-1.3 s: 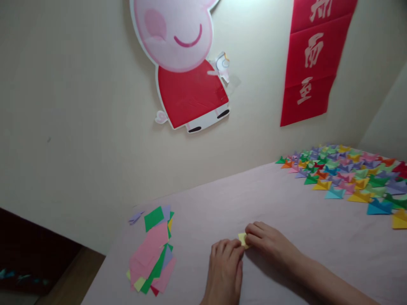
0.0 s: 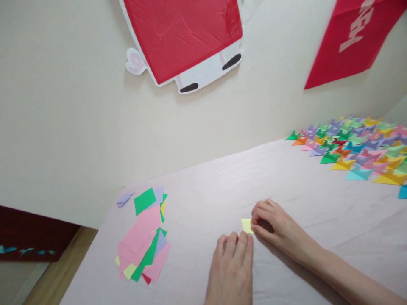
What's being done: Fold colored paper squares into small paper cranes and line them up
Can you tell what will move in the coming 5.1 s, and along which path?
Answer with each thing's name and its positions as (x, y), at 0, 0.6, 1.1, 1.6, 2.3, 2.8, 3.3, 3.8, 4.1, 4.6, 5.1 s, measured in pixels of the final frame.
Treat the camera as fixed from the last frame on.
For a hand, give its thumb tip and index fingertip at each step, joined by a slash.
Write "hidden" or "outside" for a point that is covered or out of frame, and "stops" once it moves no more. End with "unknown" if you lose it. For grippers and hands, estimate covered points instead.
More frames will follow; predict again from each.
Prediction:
pale yellow origami paper: (247, 226) (249, 226) (248, 230) (253, 233) (250, 241) (243, 235) (244, 235) (245, 234) (244, 233) (244, 237) (245, 237)
left hand: (244, 258)/(252, 237) (245, 257)/(252, 236) (232, 253)/(246, 244) (249, 251)/(251, 230) (247, 249)/(251, 244) (239, 239)/(241, 246) (235, 237)/(241, 242) (232, 236)/(240, 240) (233, 235)/(239, 239) (237, 238)/(243, 233) (232, 243)/(244, 235)
right hand: (255, 223)/(257, 230) (260, 228)/(250, 221) (265, 220)/(255, 216) (263, 229)/(257, 231) (261, 237)/(251, 240) (252, 234)/(253, 241) (254, 232)/(254, 239) (254, 229)/(254, 238) (254, 233)/(252, 237) (250, 234)/(249, 237) (259, 230)/(248, 234)

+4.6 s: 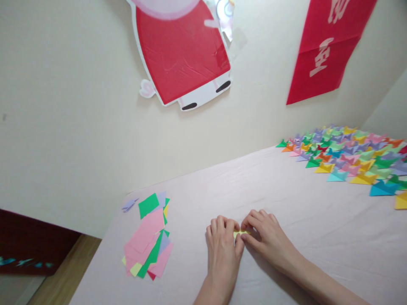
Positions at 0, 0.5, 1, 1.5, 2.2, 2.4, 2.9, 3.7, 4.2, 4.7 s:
left hand: (233, 235)/(239, 230) (229, 239)/(239, 231) (236, 234)/(238, 232) (232, 241)/(238, 232) (233, 226)/(233, 232) (233, 226)/(231, 228) (235, 230)/(235, 233) (237, 233)/(241, 235) (230, 238)/(236, 234) (231, 252)/(238, 247)
right hand: (245, 231)/(243, 233) (252, 227)/(243, 231) (245, 230)/(242, 230) (250, 228)/(242, 230) (241, 225)/(241, 231) (239, 229)/(239, 233) (239, 233)/(243, 237) (240, 228)/(245, 232) (244, 231)/(237, 228) (245, 236)/(246, 246)

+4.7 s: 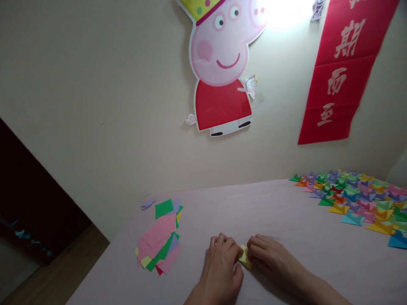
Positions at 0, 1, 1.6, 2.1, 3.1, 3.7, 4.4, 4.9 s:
pale yellow origami paper: (245, 256) (249, 256) (245, 257) (244, 256) (243, 237) (245, 243) (242, 240) (240, 238)
left hand: (236, 267)/(243, 262) (243, 248)/(244, 251) (241, 239)/(243, 248) (243, 242)/(244, 247) (248, 238)/(247, 236) (251, 236)/(250, 239) (244, 229)/(244, 239) (243, 231)/(245, 239)
right hand: (251, 254)/(252, 265) (251, 247)/(252, 252) (248, 247)/(246, 248) (246, 246)/(247, 248) (245, 237)/(243, 236) (243, 234)/(242, 238) (248, 228)/(243, 228) (244, 231)/(245, 238)

